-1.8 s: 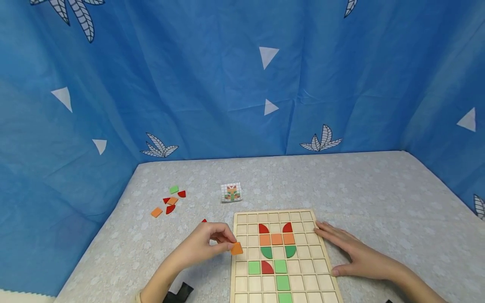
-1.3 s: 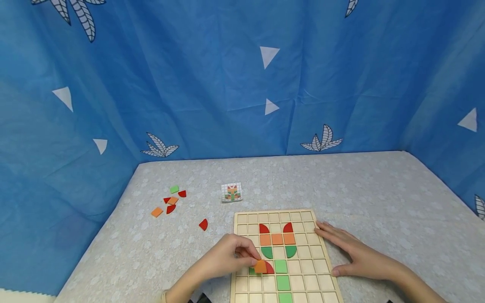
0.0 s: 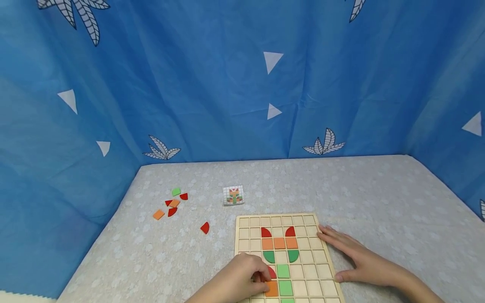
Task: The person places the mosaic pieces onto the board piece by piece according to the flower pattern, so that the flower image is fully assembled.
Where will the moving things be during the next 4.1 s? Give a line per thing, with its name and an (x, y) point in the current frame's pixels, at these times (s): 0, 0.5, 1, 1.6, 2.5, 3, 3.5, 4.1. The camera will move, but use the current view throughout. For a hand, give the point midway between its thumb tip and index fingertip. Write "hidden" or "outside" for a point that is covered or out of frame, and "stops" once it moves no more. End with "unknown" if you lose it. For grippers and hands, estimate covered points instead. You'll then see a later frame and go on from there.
left hand: (270, 291) (270, 289) (264, 277) (213, 224) (206, 230) (206, 231) (208, 231) (211, 227)

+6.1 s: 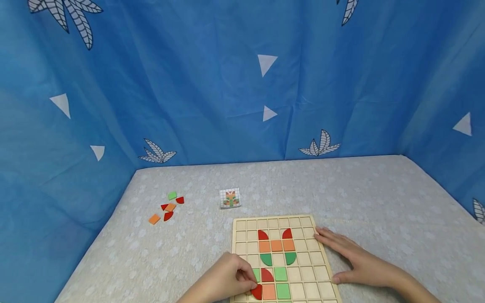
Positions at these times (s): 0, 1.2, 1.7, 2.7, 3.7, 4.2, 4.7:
left hand: (256, 292) (256, 295) (256, 293) (192, 220) (149, 221) stops

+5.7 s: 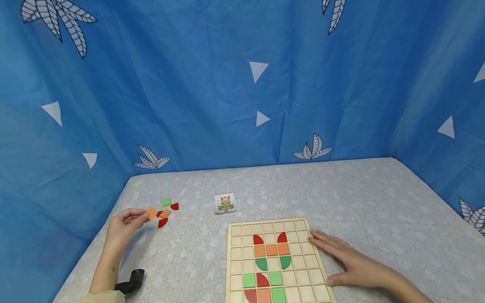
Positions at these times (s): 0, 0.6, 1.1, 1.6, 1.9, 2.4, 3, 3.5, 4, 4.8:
orange square tile: (152, 213) (169, 209) (191, 211) (241, 238) (272, 262) (293, 286) (293, 290) stops
left hand: (145, 214) (163, 210) (185, 212) (238, 237) (271, 259) (294, 283) (294, 288) (293, 291) (294, 293) (292, 284)

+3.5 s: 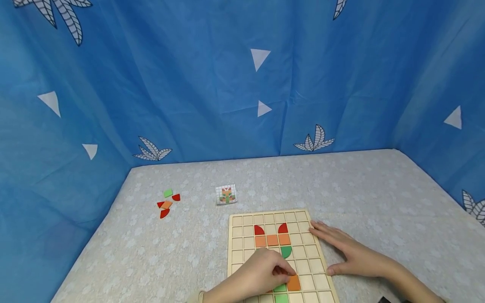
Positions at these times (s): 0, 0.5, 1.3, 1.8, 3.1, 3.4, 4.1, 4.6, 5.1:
orange square tile: (167, 205) (167, 205) (167, 205) (167, 205) (168, 204) (168, 204) (169, 204) (170, 202) (179, 197)
left hand: (294, 282) (295, 284) (293, 275) (213, 208) (163, 206) (164, 206) (165, 206) (166, 203) (174, 196)

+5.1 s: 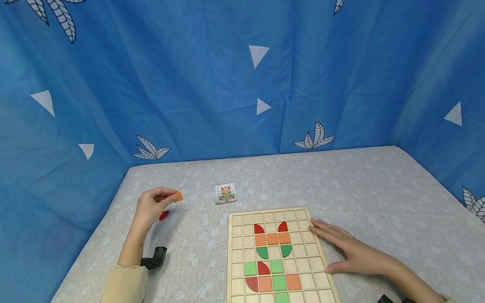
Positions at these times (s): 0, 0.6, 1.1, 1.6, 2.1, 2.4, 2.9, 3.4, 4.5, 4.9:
orange square tile: (177, 197) (219, 208) (268, 243) (277, 254) stops
left hand: (173, 196) (217, 208) (267, 242) (279, 254) (277, 254) (275, 252) (277, 253) (276, 250) (164, 203) (160, 209)

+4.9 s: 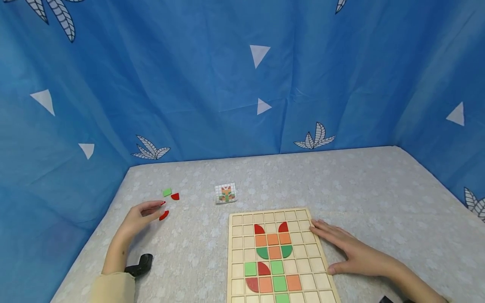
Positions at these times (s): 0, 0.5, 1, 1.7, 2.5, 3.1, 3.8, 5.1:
red quarter-circle tile: (164, 215) (164, 213) (163, 214) (162, 212) (187, 202) (229, 217) (285, 267) (308, 283)
left hand: (160, 209) (161, 215) (162, 216) (162, 212) (186, 201) (231, 217) (286, 266) (304, 283)

